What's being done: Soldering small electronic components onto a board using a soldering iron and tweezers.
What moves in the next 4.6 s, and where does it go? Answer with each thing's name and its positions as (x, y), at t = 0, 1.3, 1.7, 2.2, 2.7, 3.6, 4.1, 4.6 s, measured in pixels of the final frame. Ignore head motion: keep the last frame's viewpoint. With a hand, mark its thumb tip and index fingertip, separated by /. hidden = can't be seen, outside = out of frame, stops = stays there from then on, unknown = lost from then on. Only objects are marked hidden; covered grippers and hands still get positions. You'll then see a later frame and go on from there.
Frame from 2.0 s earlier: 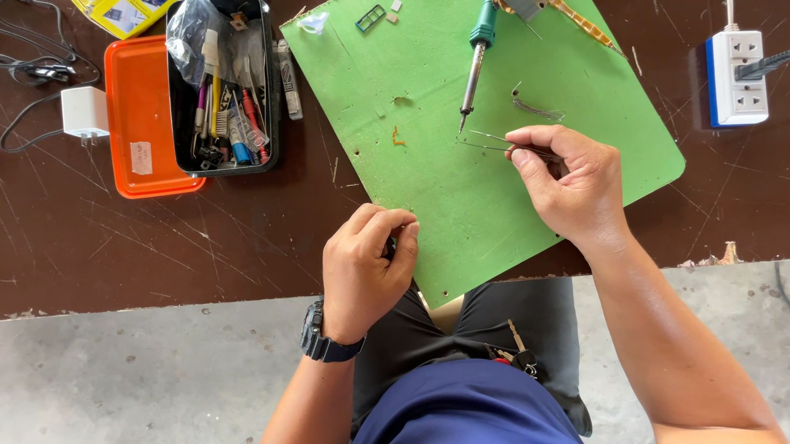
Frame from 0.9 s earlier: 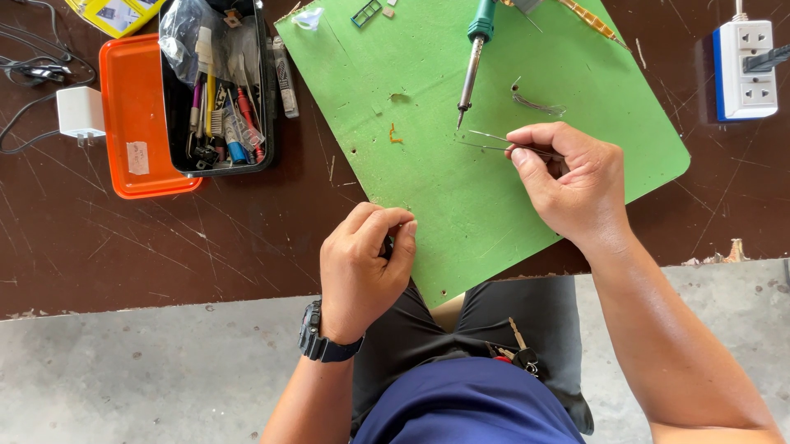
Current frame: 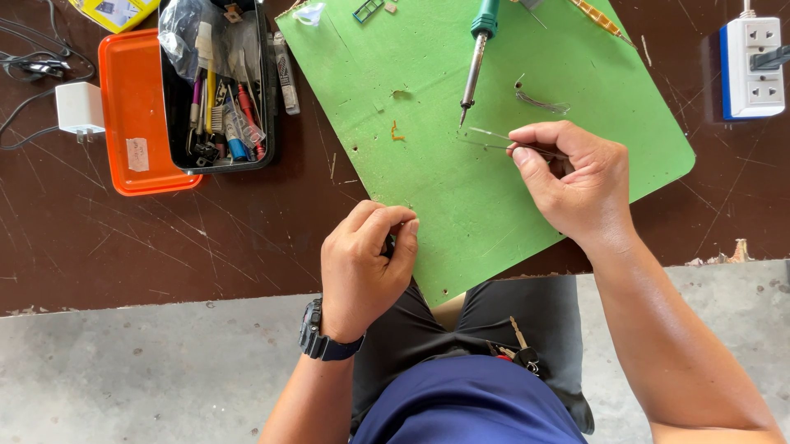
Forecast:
metal tweezers: (518, 144) (519, 146) (638, 113) (657, 128) (600, 119) (601, 133) stops
green-handled soldering iron: (483, 38) (483, 38) (483, 38) (483, 38) (483, 38) (483, 38) (478, 34) (478, 22)
motor stator with copper windings: (528, 2) (528, 2) (528, 2) (528, 2) (528, 2) outside outside (556, 31)
left hand: (410, 220)/(413, 219) (408, 221)/(412, 220) (409, 222)/(411, 224) (410, 220)/(416, 226) (412, 220)/(416, 227) outside/(453, 4) outside/(457, 5) (487, 1)/(448, 14)
right hand: (522, 147)/(516, 138) (518, 151)/(513, 144) (640, 114)/(637, 104) (668, 139)/(671, 124) (609, 126)/(618, 127) (534, 19)/outside outside (555, 75)/outside

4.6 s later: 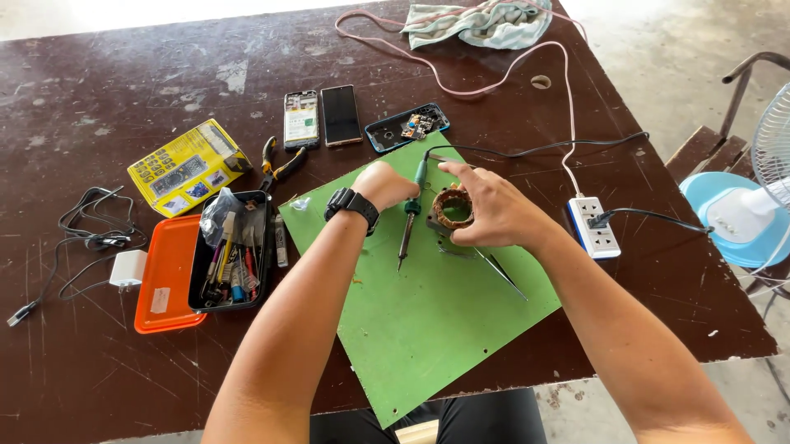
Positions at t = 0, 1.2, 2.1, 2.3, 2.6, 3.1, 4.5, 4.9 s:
green-handled soldering iron: (413, 203) (407, 188) (550, 247) (571, 219) (558, 247) (529, 271) (514, 272) (503, 271)
motor stator with copper windings: (452, 212) (464, 201) stops
small bundle of solder wire: (453, 253) (453, 253) (453, 253) (453, 253) hidden hidden (398, 230) (383, 219)
left hand: (418, 192)/(395, 199) (392, 163)/(370, 182) (397, 285)/(398, 293) (415, 266)/(410, 288) (450, 253)/(447, 265) (436, 262)/(434, 268) (397, 241)/(401, 230) (385, 228)/(386, 221)
right hand: (457, 237)/(438, 165) (411, 151)/(414, 148) (623, 242)/(597, 239) (640, 219)/(637, 227) (568, 252)/(574, 245) (528, 282)/(529, 285) (516, 282)/(525, 277) (505, 286)/(507, 283)

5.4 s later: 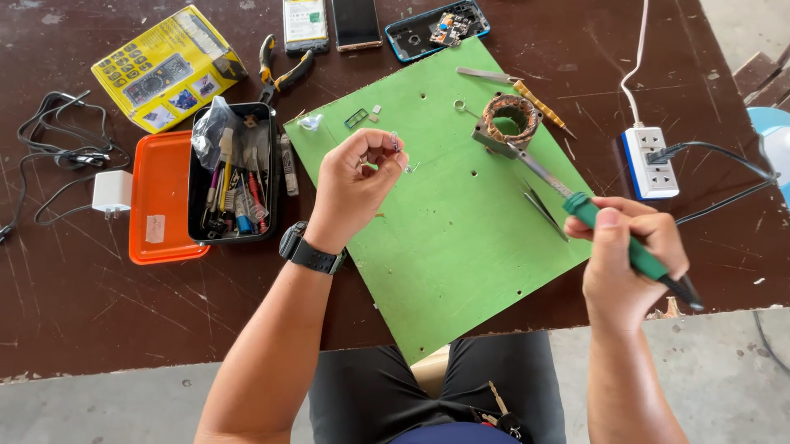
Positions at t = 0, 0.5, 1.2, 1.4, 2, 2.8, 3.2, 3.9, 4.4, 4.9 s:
green-handled soldering iron: (583, 208) (571, 207) (550, 222) (551, 216) (580, 233) (613, 207) (611, 191) (569, 199) (554, 201) (551, 204)
small bundle of solder wire: (399, 147) (403, 150) (403, 150) (403, 150) (403, 153) (407, 157) stops
left hand: (403, 158)/(398, 154) (406, 161)/(401, 160) (405, 161)/(402, 159) (405, 162)/(402, 160) (407, 165)/(402, 162) (412, 170)/(409, 167) (416, 174)/(414, 170) (415, 171)/(415, 166) stops
right hand: (610, 212)/(612, 237) (583, 220)/(595, 225) (558, 245)/(535, 253) (562, 240)/(535, 250) (590, 254)/(606, 243) (653, 212)/(639, 226) (628, 201)/(634, 202) (580, 211)/(588, 205) (564, 212)/(569, 207) (562, 215)/(567, 211)

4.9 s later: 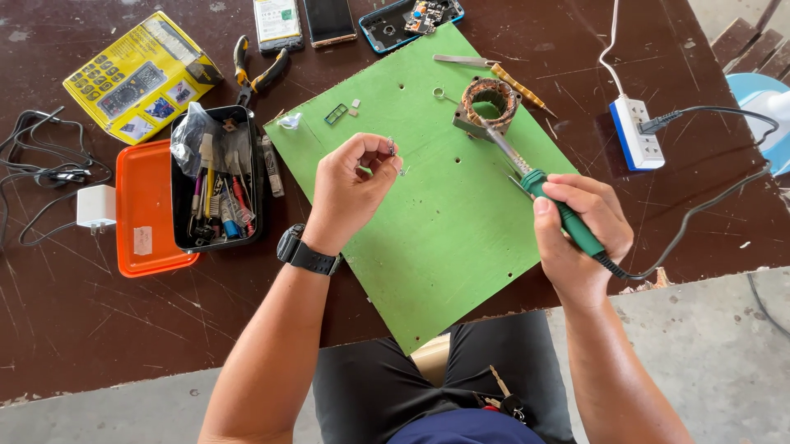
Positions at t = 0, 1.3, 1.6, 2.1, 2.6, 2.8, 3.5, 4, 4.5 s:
green-handled soldering iron: (535, 184) (504, 158) (478, 143) (452, 143) (409, 165) (419, 165) (450, 198) (461, 181) (445, 179)
small bundle of solder wire: (393, 149) (402, 164) (406, 168) (391, 184) (375, 227) (371, 225) (358, 191) (375, 200) (398, 217)
small orange flex cable: hidden hidden hidden hidden hidden (356, 205) (365, 203) (390, 210) (417, 229)
left hand: (395, 159)/(392, 153) (416, 176)/(411, 167) (415, 179)/(414, 171) (396, 197)/(400, 187) (380, 235)/(378, 226) (367, 230)/(368, 226) (361, 194)/(363, 184) (382, 203)/(377, 199) (408, 222)/(405, 213)
right hand: (546, 194)/(550, 190) (488, 193)/(511, 168) (459, 186)/(482, 157) (436, 185)/(458, 154) (395, 207)/(411, 176) (402, 203)/(421, 176) (451, 225)/(453, 214) (444, 222)/(461, 194) (425, 219)/(444, 192)

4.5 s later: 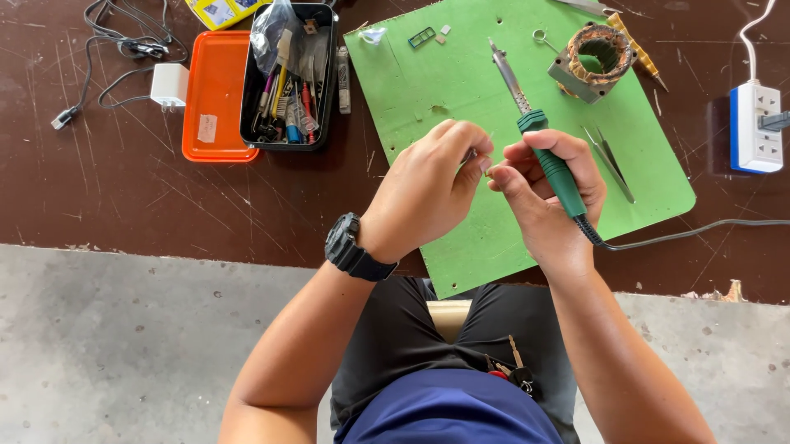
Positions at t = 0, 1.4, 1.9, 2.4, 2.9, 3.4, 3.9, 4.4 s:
green-handled soldering iron: (533, 125) (523, 115) (506, 124) (545, 151) (564, 189) (589, 210) (557, 223) (565, 222)
small bundle of solder wire: (472, 155) (443, 162) (428, 163) (419, 163) (409, 169) (408, 189) (417, 194) (415, 197)
small orange flex cable: (489, 171) (476, 162) (467, 178) (441, 183) stops
left hand: (481, 163)/(479, 153) (468, 161)/(470, 168) (457, 169)/(457, 165) (432, 173)/(430, 178) (432, 175)/(420, 181) (412, 191)/(415, 185) (428, 196)/(428, 183) (423, 195)/(423, 197)
right hand: (498, 164)/(528, 139) (496, 155)/(526, 126) (476, 170)/(500, 137) (569, 172)/(561, 140) (573, 195)/(584, 184) (610, 212)/(608, 209) (573, 222)/(573, 219) (587, 219)/(579, 221)

